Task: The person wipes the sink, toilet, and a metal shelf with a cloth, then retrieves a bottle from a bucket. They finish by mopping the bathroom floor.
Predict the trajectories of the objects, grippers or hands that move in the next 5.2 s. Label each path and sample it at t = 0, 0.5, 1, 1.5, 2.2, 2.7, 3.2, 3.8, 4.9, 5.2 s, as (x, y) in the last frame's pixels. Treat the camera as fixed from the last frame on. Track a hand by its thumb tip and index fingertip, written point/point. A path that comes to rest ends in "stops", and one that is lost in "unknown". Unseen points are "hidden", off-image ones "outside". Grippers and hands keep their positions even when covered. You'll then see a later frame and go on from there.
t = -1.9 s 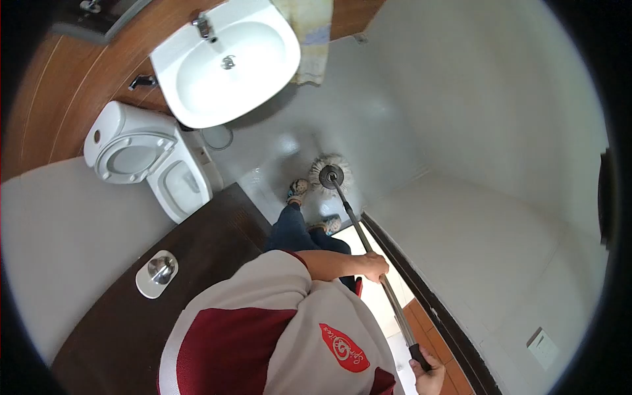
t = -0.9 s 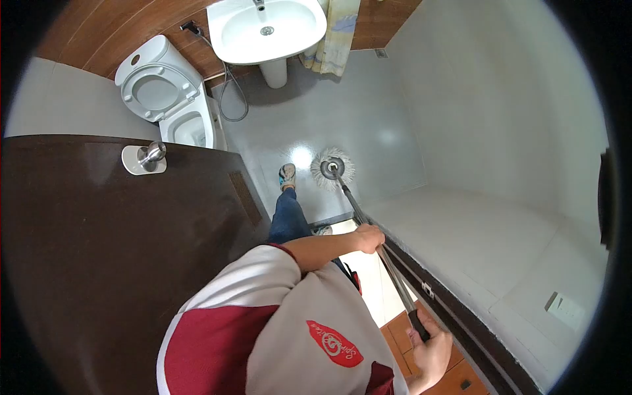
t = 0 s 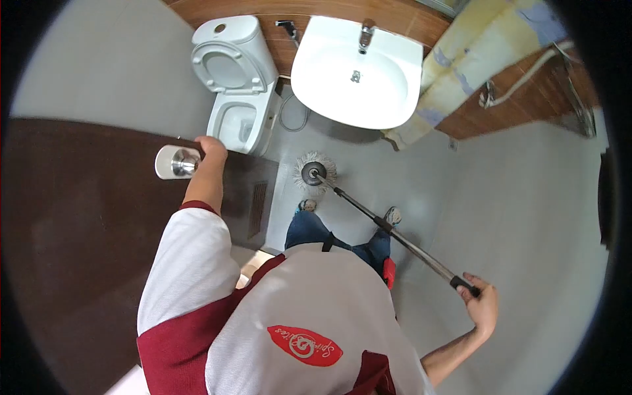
spin mop with metal handle: (383, 225) (457, 222) (354, 210) (371, 227) (351, 240) (282, 240) (329, 245) (325, 211) (421, 190) (417, 182)
dark brown wooden door: (104, 227) (203, 337) (223, 369) (223, 369) (223, 369) (223, 369) (223, 369) (223, 369) (240, 368) (224, 368)
left hand: (219, 155)/(212, 145) (319, 240)/(312, 238) (345, 265)/(334, 250) (420, 241)/(417, 238) (412, 254)/(412, 250) (289, 232)/(285, 225) (367, 250)/(367, 247) (369, 219)/(366, 216) (339, 327)/(327, 331) (339, 305)/(332, 310)
right hand: (461, 289)/(467, 275) (533, 254)/(530, 242) (430, 231)/(423, 220) (464, 264)/(455, 250) (461, 269)/(455, 254) (324, 268)/(319, 251) (430, 272)/(422, 260) (411, 243)/(409, 233) (496, 215)/(494, 210) (476, 223)/(473, 219)

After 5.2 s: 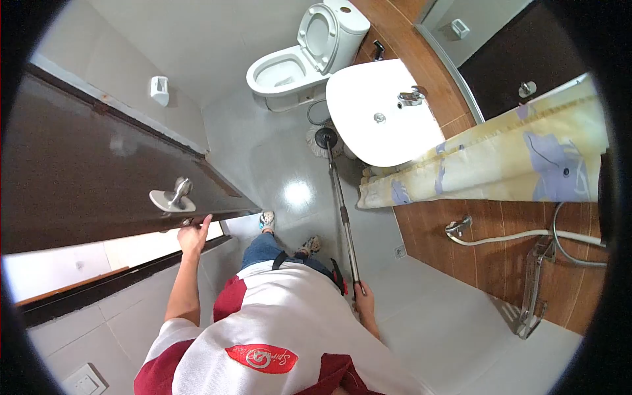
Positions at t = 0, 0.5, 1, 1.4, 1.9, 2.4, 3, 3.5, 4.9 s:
spin mop with metal handle: (344, 212) (338, 216) (304, 169) (293, 151) (235, 172) (263, 134) (182, 204) (167, 222) (134, 223)
dark brown wooden door: (104, 173) (138, 81) (193, 32) stops
left hand: (209, 218)/(201, 221) (250, 138)/(240, 149) (279, 212)/(298, 207) (278, 185)/(288, 181) (228, 205)/(234, 201) (244, 158)/(253, 159) (159, 220)/(163, 221) (161, 236)/(169, 238) (132, 231)/(135, 235)
right hand: (356, 285)/(358, 283) (342, 295)/(348, 284) (281, 243)/(290, 239) (249, 203)/(262, 202) (170, 218)/(190, 220) (188, 166)/(204, 169) (100, 219)/(111, 229) (102, 243)/(112, 249) (76, 257)/(87, 259)

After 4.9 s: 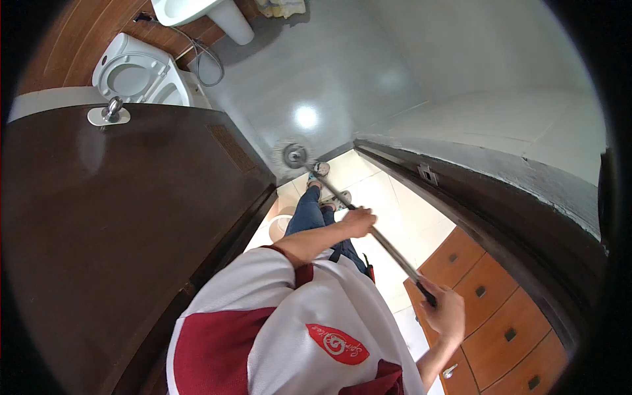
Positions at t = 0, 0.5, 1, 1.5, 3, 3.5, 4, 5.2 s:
spin mop with metal handle: (353, 208) (291, 160) (330, 127) (295, 61) (491, 373) (467, 375) (460, 325) (424, 321)
dark brown wooden door: (123, 217) (123, 217) (123, 217) (73, 215) (85, 148) (111, 183) (254, 232) (254, 232)
beige spin mop bucket: (280, 228) (280, 228) (280, 228) (280, 228) (280, 228) (280, 228) (280, 228) (355, 321)
left hand: (366, 228)/(370, 222) (309, 181)/(312, 173) (348, 157)/(353, 150) (168, 84)/(156, 71) (175, 85)/(161, 69) (267, 147)/(259, 133) (440, 292)/(449, 277) (388, 293)/(390, 289)
right hand: (424, 305)/(424, 279) (354, 260)/(351, 232) (376, 234)/(384, 214) (332, 120)/(337, 105) unknown

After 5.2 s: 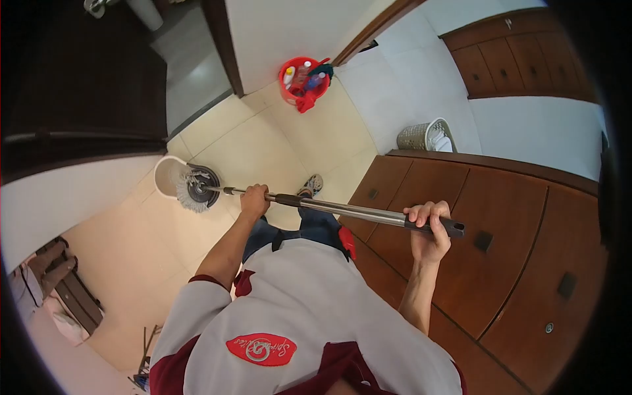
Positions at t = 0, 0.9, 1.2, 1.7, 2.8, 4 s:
spin mop with metal handle: (306, 202) (435, 78) (452, 71) (466, 57) (477, 1) outside
beige spin mop bucket: (182, 182) (386, 74) (415, 55) (450, 49) (474, 23) (473, 12)
left hand: (266, 198)/(267, 193) (367, 95)/(364, 95) (389, 87)/(387, 87) (413, 74)/(410, 73) (450, 16)/(447, 15) outside
right hand: (438, 215)/(435, 217) (508, 63)/(508, 66) (511, 58)/(512, 60) (512, 44)/(513, 43) outside unknown

